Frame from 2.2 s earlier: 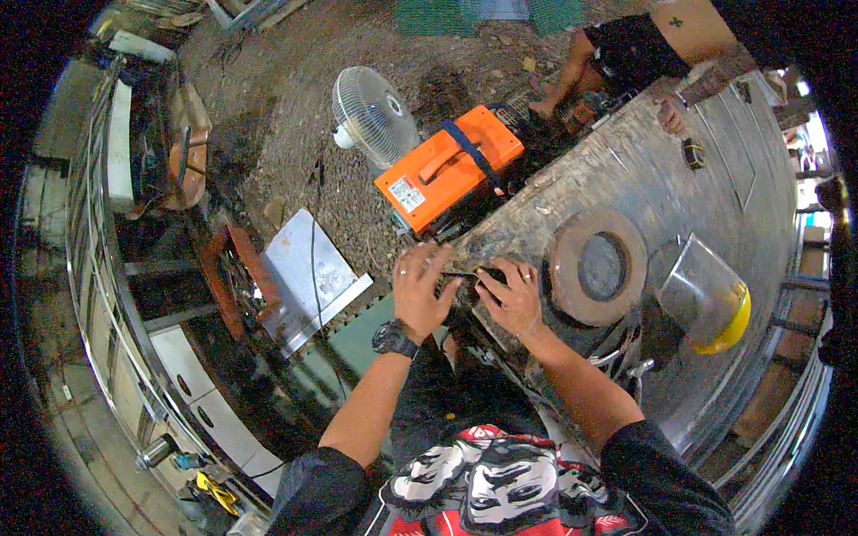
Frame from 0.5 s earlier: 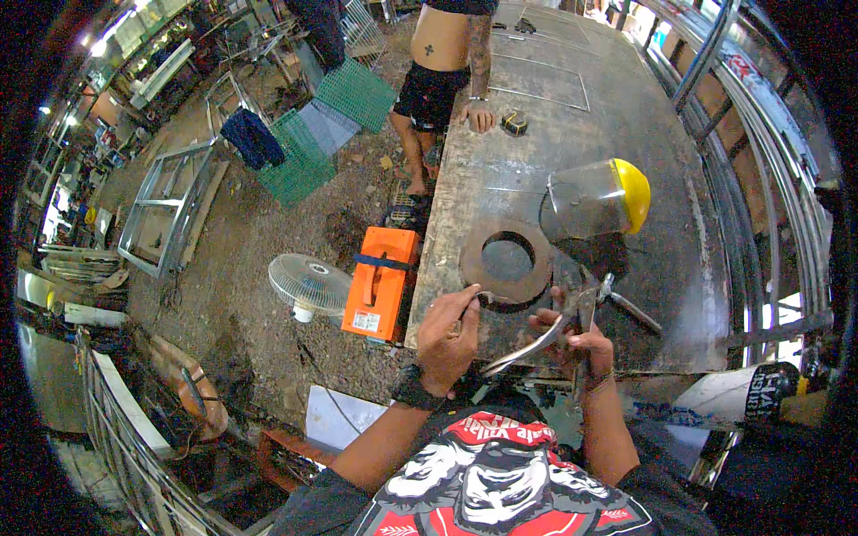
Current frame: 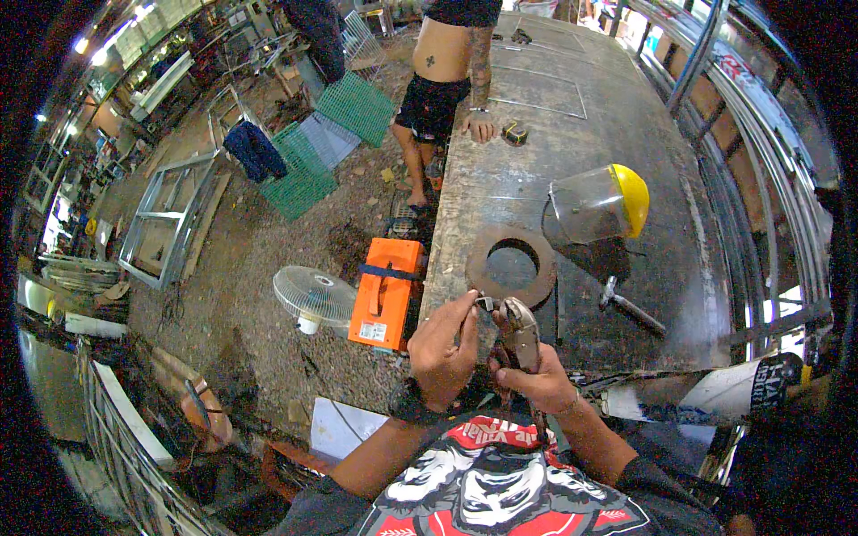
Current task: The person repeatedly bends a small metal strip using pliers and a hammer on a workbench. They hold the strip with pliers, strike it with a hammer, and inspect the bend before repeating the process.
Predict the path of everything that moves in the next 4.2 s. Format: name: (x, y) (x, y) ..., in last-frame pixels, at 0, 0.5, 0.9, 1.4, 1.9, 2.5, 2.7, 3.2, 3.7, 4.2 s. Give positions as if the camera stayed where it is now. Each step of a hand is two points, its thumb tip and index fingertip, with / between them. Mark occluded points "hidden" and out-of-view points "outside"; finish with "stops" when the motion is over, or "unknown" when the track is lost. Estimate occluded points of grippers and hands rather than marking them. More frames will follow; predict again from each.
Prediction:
small bent metal strip: (485, 303) (476, 314) (473, 318) (474, 319) (481, 303) (508, 261) (496, 261) (535, 292) (544, 307) (554, 321)
metal locking pliers: (520, 346) (504, 347) (496, 352) (492, 352) (501, 342) (505, 304) (493, 309) (506, 333) (514, 342) (524, 352)
ball-peen hammer: (630, 307) (630, 307) (630, 307) (630, 307) (630, 307) (630, 307) (630, 307) (621, 308) (621, 263) (584, 276)
left hand: (471, 311)/(471, 295) (463, 322)/(462, 302) (463, 331)/(463, 310) (464, 333)/(463, 313) (528, 368)/(458, 309) (520, 347)/(514, 321) (528, 319)/(526, 329) (544, 340)/(541, 353) (546, 353)/(540, 365) (557, 363)/(551, 375)
right hand: (495, 375)/(487, 358) (486, 389)/(477, 366) (477, 391)/(472, 373) (476, 387)/(467, 352) (485, 354)/(491, 312) (504, 326)/(527, 269) (583, 295)/(573, 283) (613, 309)/(620, 296) (614, 279)/(598, 252) (585, 294)/(567, 268)

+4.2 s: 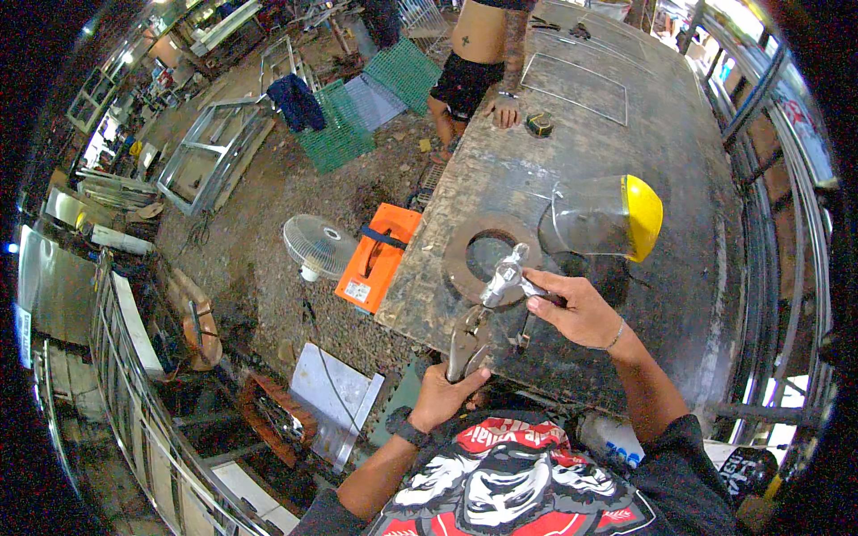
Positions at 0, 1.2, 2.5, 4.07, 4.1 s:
small bent metal strip: (500, 326) (505, 324) (495, 319) (525, 318) (526, 318)
metal locking pliers: (465, 348) (470, 347) (467, 343) (506, 341) (508, 339)
ball-peen hammer: (528, 285) (536, 283) (527, 283) (607, 328) (607, 330)
left hand: (488, 371)/(481, 381) (490, 365)/(485, 374) (490, 363)/(486, 377) (518, 361)/(512, 373) (523, 358)/(517, 372)
right hand: (532, 306)/(522, 273) (537, 301)/(530, 273) (531, 301)/(519, 270) (602, 338)/(600, 311) (601, 340)/(600, 314)

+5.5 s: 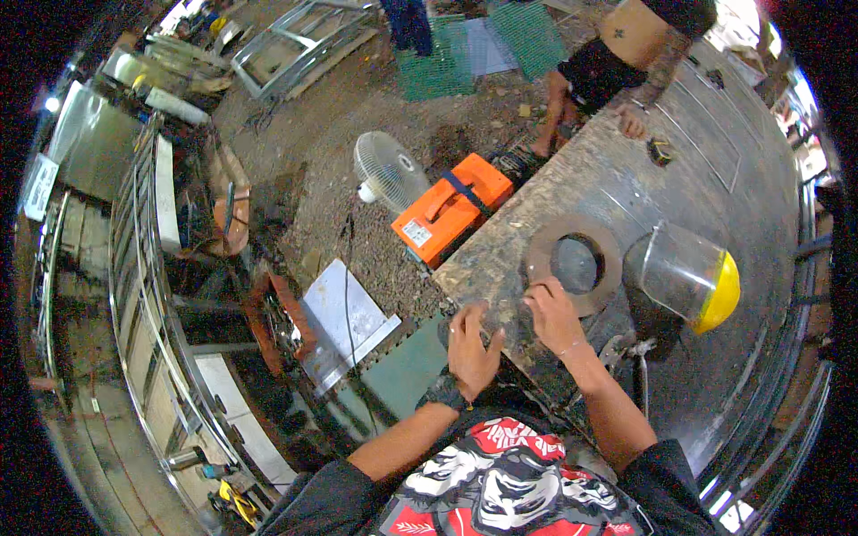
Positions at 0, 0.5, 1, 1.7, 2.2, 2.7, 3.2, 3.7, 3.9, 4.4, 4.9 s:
left hand: (493, 325)/(482, 309) (462, 289)/(464, 288) (449, 290)/(436, 274) (445, 290)/(438, 279) (443, 290)/(437, 277) (442, 291)/(436, 277) (442, 291)/(436, 278) (442, 293)/(437, 280) (442, 292)/(437, 280) (435, 285)/(437, 281) (432, 284)/(433, 281)
right hand: (531, 300)/(529, 294) (460, 284)/(461, 262) (463, 291)/(459, 277) (478, 293)/(477, 283) (477, 293)/(474, 280) (476, 294)/(473, 281) (474, 295)/(473, 281) stops

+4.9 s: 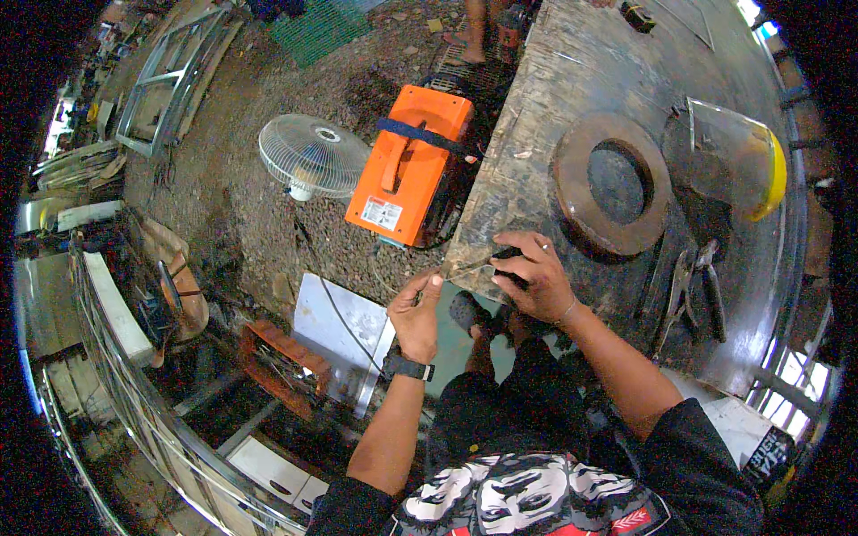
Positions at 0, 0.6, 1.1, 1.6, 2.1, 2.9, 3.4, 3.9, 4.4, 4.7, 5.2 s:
small bent metal strip: (465, 269) (468, 269) (469, 272) (467, 275) (466, 274) (545, 275) (621, 276) (700, 298) (703, 386) (696, 394) (673, 380)
metal locking pliers: (678, 295) (678, 295) (678, 295) (678, 295) (678, 295) (678, 295) (670, 291) (784, 401) (750, 508) (743, 515) (721, 481)
left hand: (437, 280)/(436, 274) (448, 289)/(438, 273) (447, 287)/(438, 272) (445, 288)/(440, 276) (442, 287)/(438, 279) (469, 272)/(467, 254) (603, 295)/(605, 273) (666, 329)/(699, 295) (658, 410)/(707, 412) (654, 422)/(692, 420) (656, 429)/(686, 424)
right hand: (501, 281)/(497, 265) (500, 281)/(498, 265) (503, 282)/(500, 266) (503, 283)/(498, 266) (503, 284)/(498, 266) (494, 288)/(493, 267) (643, 312)/(680, 291) (745, 424)/(705, 362) (685, 491)/(668, 467) (682, 495)/(660, 470) (655, 461)/(648, 439)

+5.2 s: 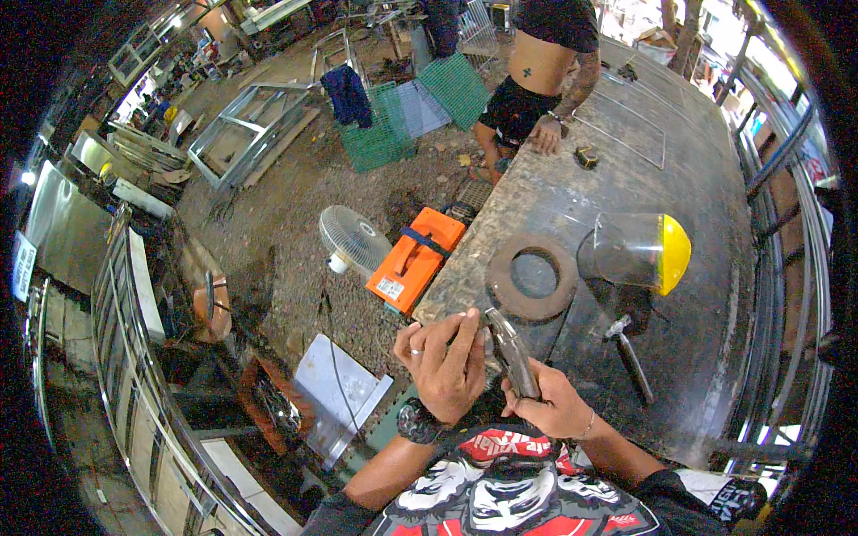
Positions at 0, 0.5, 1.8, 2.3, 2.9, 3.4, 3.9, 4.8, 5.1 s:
small bent metal strip: (485, 315) (481, 338) hidden (464, 361) (475, 344) (483, 332) (489, 312) (442, 330) (440, 335)
metal locking pliers: (513, 356) (509, 363) (485, 390) (481, 389) (478, 386) (506, 353) (528, 360) (598, 350) (598, 350)
left hand: (477, 336)/(476, 314) (475, 345)/(478, 332) (424, 357)/(485, 335) (406, 357)/(466, 349) (405, 339)/(460, 330) (476, 341)/(475, 355) (480, 328)/(481, 339) (432, 311)/(449, 327) (423, 317)/(436, 334)
right hand: (512, 406)/(502, 384) (508, 390)/(505, 343) (501, 414)/(491, 367) (494, 420)/(485, 368) (490, 415)/(480, 365) (506, 376)/(504, 360) (536, 384)/(535, 369) (538, 351)/(538, 319) (454, 338)/(451, 323)

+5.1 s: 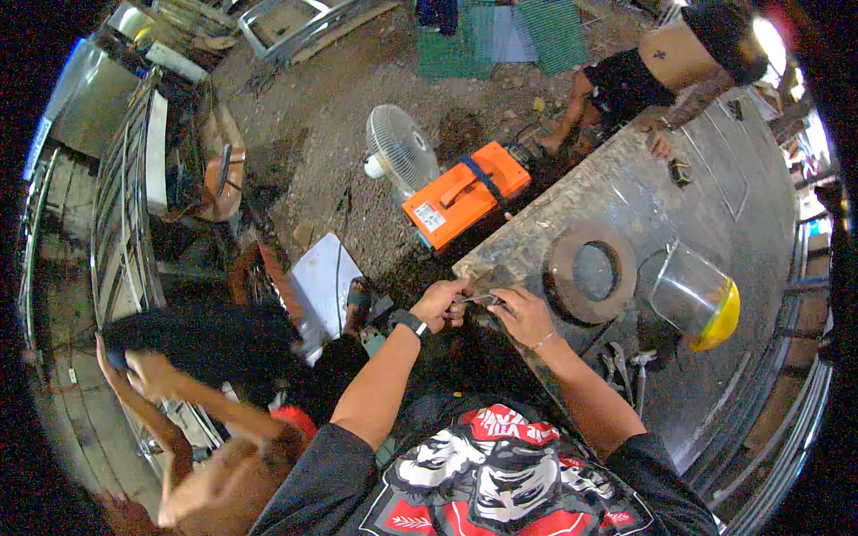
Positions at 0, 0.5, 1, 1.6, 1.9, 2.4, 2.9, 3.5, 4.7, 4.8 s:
small bent metal strip: (477, 299) (474, 281) (475, 278) (476, 281) (475, 280) (473, 282) (475, 280) (473, 282) (477, 278) (477, 275)
left hand: (465, 271)/(472, 295) (460, 287)/(451, 271) (461, 283)/(455, 269) (459, 285)/(455, 272) (458, 285)/(455, 275) (454, 285)/(453, 274) (455, 286)/(453, 274) (458, 287)/(453, 274) (433, 312)/(424, 296) (417, 344)/(409, 333)
right hand: (493, 309)/(494, 291) (495, 291)/(493, 273) (492, 291)/(496, 276) (494, 291)/(496, 279) (497, 291)/(497, 280) (493, 294)/(494, 281) (495, 292)/(496, 280) (492, 295)/(496, 278) (497, 298)/(499, 276) (502, 295)/(500, 271)

